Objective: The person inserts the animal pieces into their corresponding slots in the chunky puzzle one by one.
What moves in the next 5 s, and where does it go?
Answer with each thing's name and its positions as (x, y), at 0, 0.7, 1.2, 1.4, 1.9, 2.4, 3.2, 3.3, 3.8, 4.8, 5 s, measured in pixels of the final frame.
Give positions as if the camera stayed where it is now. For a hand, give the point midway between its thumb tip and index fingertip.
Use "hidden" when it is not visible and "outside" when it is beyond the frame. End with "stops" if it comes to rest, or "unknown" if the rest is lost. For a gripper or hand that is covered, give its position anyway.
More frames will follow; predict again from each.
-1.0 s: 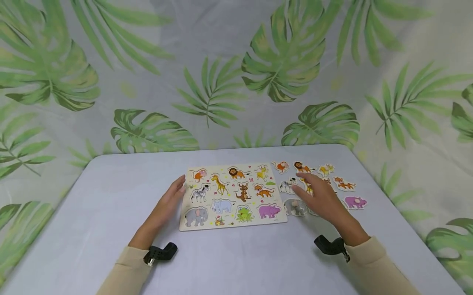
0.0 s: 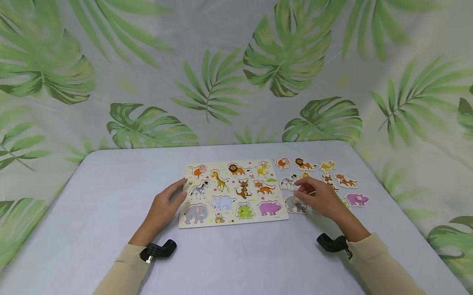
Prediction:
gray elephant puzzle piece: (296, 205) (296, 205) (295, 205) (296, 205) (296, 204) (295, 204) (290, 201) (286, 201) (271, 196) (238, 201) (231, 201)
left hand: (190, 185) (195, 193) (194, 198) (190, 194) (189, 195) unknown
right hand: (297, 190) (298, 198) (296, 202) (297, 201) (296, 202) (297, 201) (292, 198) (288, 198) (273, 193) (240, 196) (232, 197)

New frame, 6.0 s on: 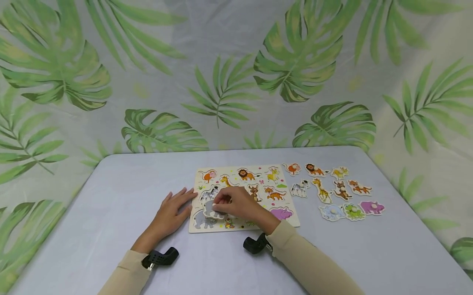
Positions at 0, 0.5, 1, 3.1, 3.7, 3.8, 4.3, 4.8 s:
gray elephant puzzle piece: (214, 210) (206, 214) (204, 216) stops
right hand: (218, 205) (209, 209) (207, 211) (207, 216) unknown

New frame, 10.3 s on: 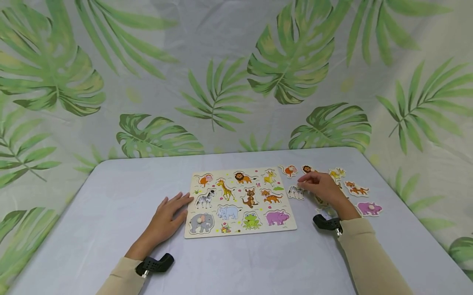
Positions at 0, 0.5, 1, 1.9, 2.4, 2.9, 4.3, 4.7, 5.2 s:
zebra puzzle piece: (296, 192) (296, 192) (296, 192) (296, 192) (296, 191) (293, 188) (275, 191) (260, 191) (244, 190)
right hand: (301, 183) (301, 186) (301, 187) (300, 187) (300, 186) (298, 184) (280, 186) (265, 185) (248, 185)

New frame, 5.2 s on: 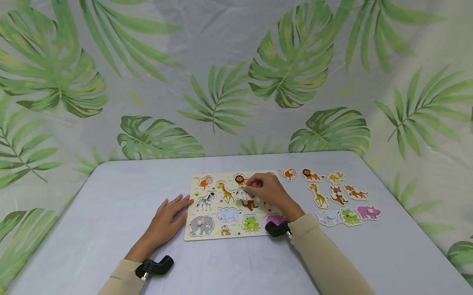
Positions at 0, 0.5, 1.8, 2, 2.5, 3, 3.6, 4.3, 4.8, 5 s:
zebra puzzle piece: (244, 193) (229, 193) (208, 196) (205, 197) (204, 199) stops
right hand: (249, 187) (234, 187) (214, 190) (212, 191) (210, 193) stops

